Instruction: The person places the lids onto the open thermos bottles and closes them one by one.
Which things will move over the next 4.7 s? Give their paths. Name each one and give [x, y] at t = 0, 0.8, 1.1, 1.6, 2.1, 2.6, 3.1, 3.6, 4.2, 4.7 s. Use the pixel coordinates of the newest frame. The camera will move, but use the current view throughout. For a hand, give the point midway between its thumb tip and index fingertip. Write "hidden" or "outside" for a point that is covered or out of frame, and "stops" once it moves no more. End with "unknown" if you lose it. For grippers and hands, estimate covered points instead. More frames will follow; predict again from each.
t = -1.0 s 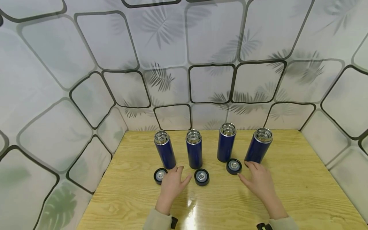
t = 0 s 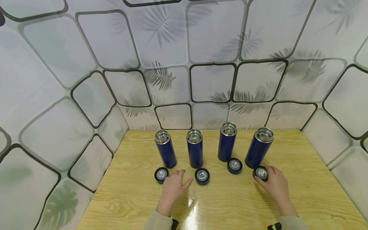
dark blue thermos lid: [261, 173] [262, 174] [262, 174] [262, 174] [262, 175] [265, 174] [269, 175] [273, 177] [278, 179] [281, 181]
left hand: [188, 175] [190, 176] [190, 176] [192, 176] [193, 177] [203, 171] [220, 160] [237, 154] [254, 143] [262, 140]
right hand: [260, 172] [263, 174] [263, 174] [262, 174] [262, 175] [266, 173] [269, 174] [273, 177] [278, 179] [282, 181]

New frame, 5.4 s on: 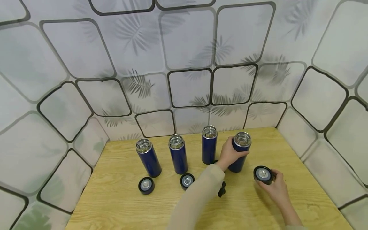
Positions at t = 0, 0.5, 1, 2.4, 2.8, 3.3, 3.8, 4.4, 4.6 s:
dark blue thermos lid: [263, 175] [263, 169] [257, 162] [244, 152] [238, 152] [231, 153] [229, 154] stops
dark blue thermos bottle: [239, 153] [237, 162] [229, 169] [226, 170] [226, 170] [225, 171] stops
left hand: [243, 144] [241, 154] [233, 161] [225, 167] stops
right hand: [265, 175] [264, 168] [257, 161] [244, 152] [236, 150] [229, 151] [227, 153] stops

